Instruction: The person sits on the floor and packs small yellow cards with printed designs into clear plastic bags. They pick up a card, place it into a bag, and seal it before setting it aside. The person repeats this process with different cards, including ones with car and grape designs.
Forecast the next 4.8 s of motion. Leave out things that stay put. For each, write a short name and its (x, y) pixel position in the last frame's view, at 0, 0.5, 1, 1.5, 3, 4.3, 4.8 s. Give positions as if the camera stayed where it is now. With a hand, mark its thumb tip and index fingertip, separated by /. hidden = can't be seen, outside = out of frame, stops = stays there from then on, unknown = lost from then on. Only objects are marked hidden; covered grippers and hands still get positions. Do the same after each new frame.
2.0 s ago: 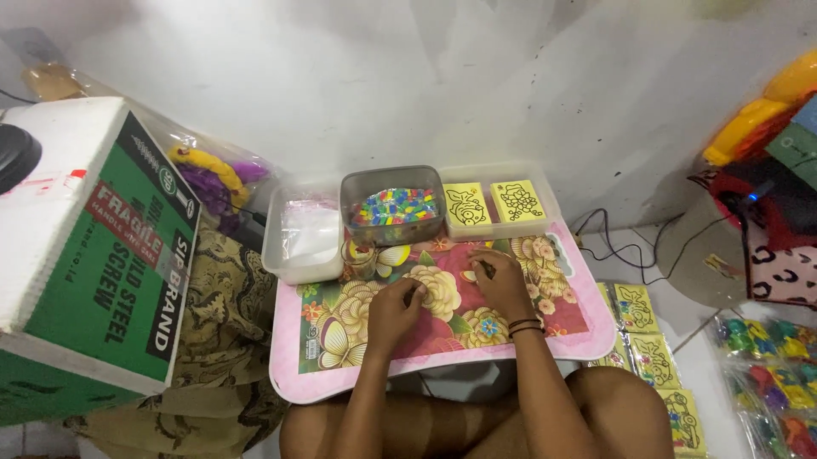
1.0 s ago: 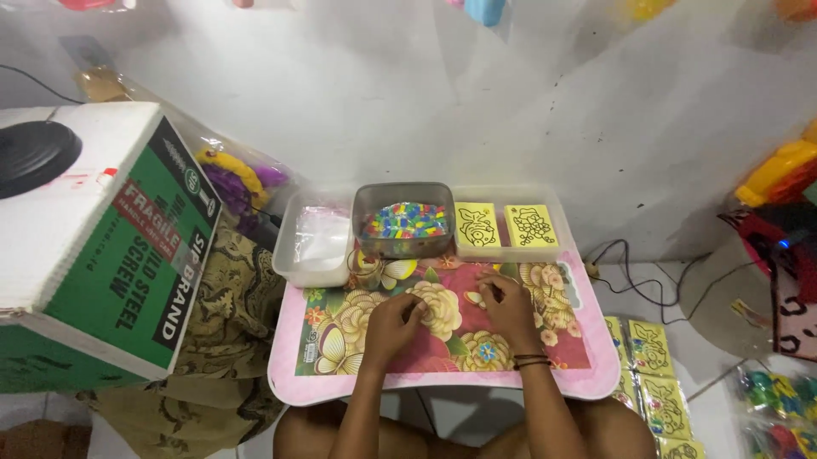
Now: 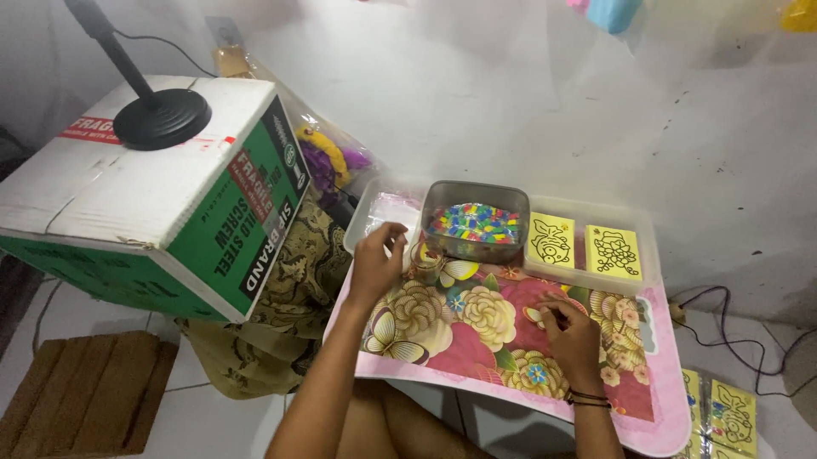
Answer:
left hand: (401, 242)/(405, 232) (401, 240)/(394, 234) (397, 249)/(391, 248) (397, 248)/(392, 243) (487, 308)/(487, 291) (486, 297)/(482, 309) (487, 295)/(479, 317)
right hand: (543, 313)/(539, 308) (543, 313)/(539, 309) (543, 314)/(538, 309) (544, 313)/(539, 308) (559, 312)/(555, 308) (554, 310)/(546, 312) (559, 310)/(549, 314)

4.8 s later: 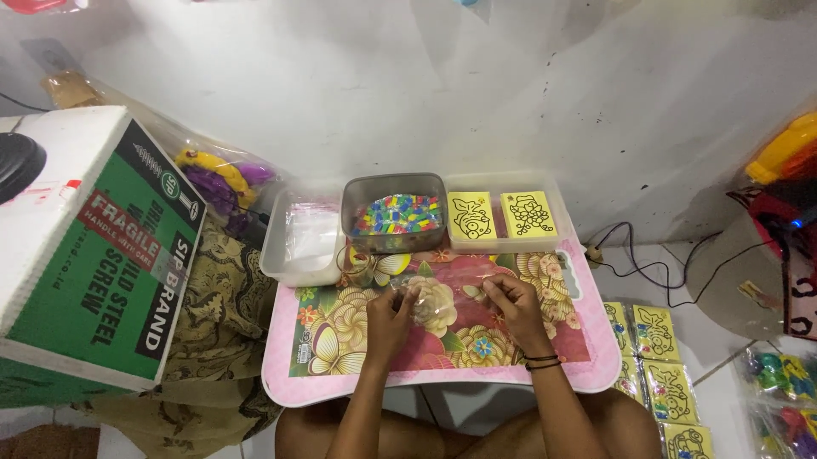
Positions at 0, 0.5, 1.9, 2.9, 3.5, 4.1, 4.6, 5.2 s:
right hand: (486, 283)/(478, 289) (477, 291)/(475, 292) (477, 294)/(487, 299) (484, 292)/(488, 298) (484, 295)/(501, 300) (483, 295)/(501, 299) (480, 294)/(495, 293) (480, 289)/(483, 285)

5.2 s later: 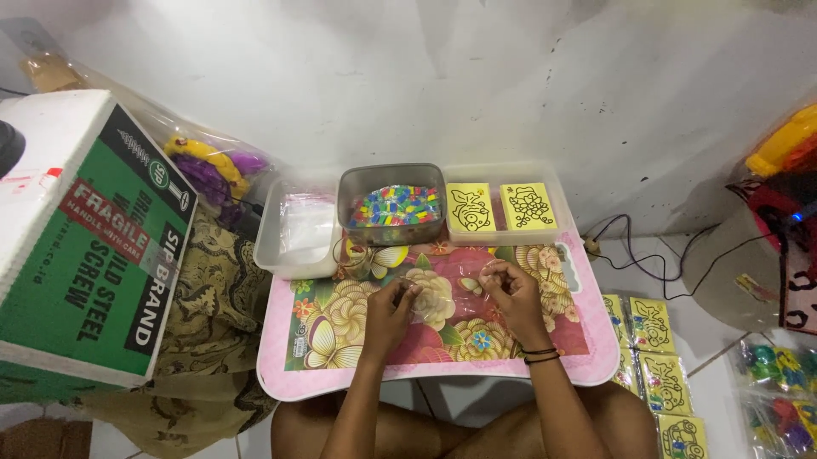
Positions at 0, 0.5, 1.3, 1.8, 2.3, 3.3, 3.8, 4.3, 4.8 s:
clear plastic bag: (448, 291) (448, 290) (448, 287) (428, 271) (405, 262) (415, 263) (431, 260) (447, 274) (446, 273)
yellow card with grape design: (527, 205) (527, 205) (527, 205) (527, 205) (528, 189) (507, 231) (484, 261) (510, 247) (510, 249)
left hand: (418, 285)/(419, 298) (419, 286)/(417, 300) (414, 276)/(414, 290) (398, 275)/(411, 278) (387, 269)/(404, 271) (387, 271)/(404, 273) (395, 273)/(407, 278) (411, 278)/(416, 291) (409, 275)/(409, 293)
right hand: (479, 280)/(481, 275) (480, 280)/(490, 279) (503, 274)/(496, 290) (532, 223)/(531, 212) (508, 199)/(524, 201) (532, 227)/(519, 219) (497, 273)/(522, 236) (519, 266)/(539, 242) (520, 264)/(540, 243)

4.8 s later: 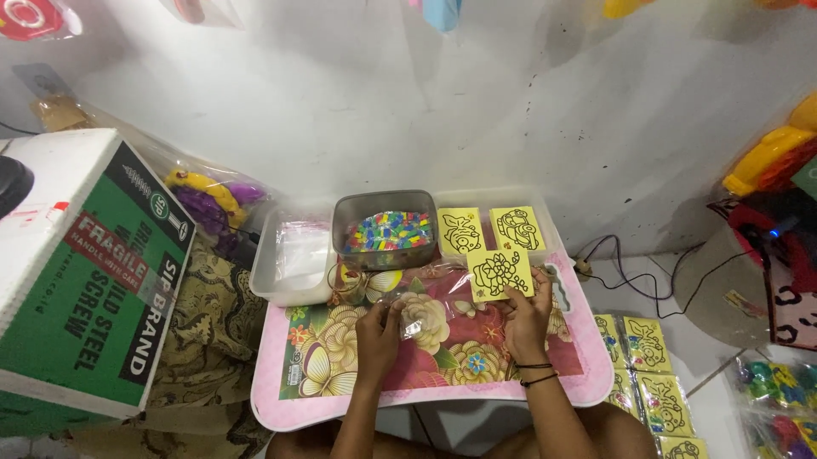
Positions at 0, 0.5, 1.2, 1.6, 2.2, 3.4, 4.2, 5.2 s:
yellow card with grape design: (499, 274) (496, 277) (492, 278) (493, 276) (489, 278) (472, 289) (460, 290) (451, 296)
left hand: (401, 303)/(402, 321) (406, 299)/(407, 319) (405, 305)/(412, 313) (399, 304)/(410, 311) (398, 307)/(406, 312) (410, 312)/(418, 316) (422, 318)/(419, 307) (422, 322)/(416, 306)
right hand: (510, 289)/(528, 268) (506, 288)/(529, 269) (503, 290)/(525, 268) (501, 289)/(522, 277) (497, 289)/(521, 278) (496, 283)/(495, 264) (496, 288)/(492, 280) (483, 293)/(485, 289)

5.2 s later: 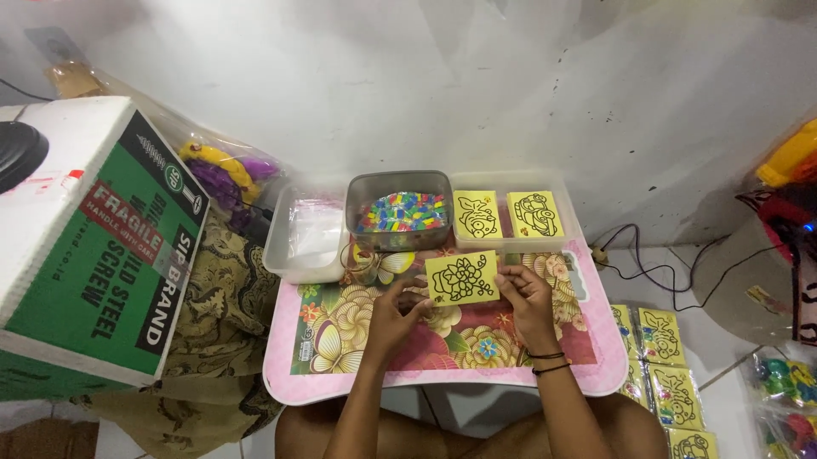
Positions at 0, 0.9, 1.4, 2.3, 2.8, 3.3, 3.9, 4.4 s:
yellow card with grape design: (462, 278) (445, 290) (437, 292) (435, 297) (432, 292) (431, 291) stops
left hand: (432, 304)/(426, 287) (431, 306)/(424, 279) (431, 308)/(422, 281) (419, 296)/(418, 277) (415, 293)/(414, 275) stops
right hand: (495, 276)/(497, 273) (487, 289)/(478, 283) (485, 295)/(474, 287) (483, 293)/(472, 289) (489, 288)/(481, 287) (490, 281)/(486, 284) stops

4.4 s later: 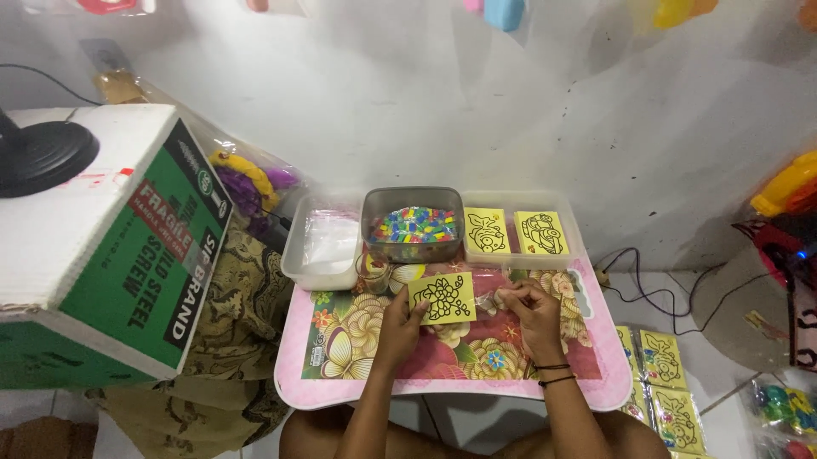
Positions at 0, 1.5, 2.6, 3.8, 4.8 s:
clear plastic bag: (457, 297) (451, 299) (454, 297) (471, 319) (468, 327)
yellow card with grape design: (442, 298) (436, 302) (437, 298) (460, 319) (455, 327)
strip of small multicolored packets: hidden (513, 264) (498, 289) (468, 302) (455, 310)
left hand: (426, 301)/(429, 288) (420, 302)/(424, 296) (424, 298)/(427, 295) (448, 323)/(446, 310) (444, 321)/(443, 325)
right hand: (495, 294)/(503, 299) (510, 257)/(530, 232) (509, 281)/(517, 271) (470, 305)/(479, 299) (472, 317)/(473, 309)

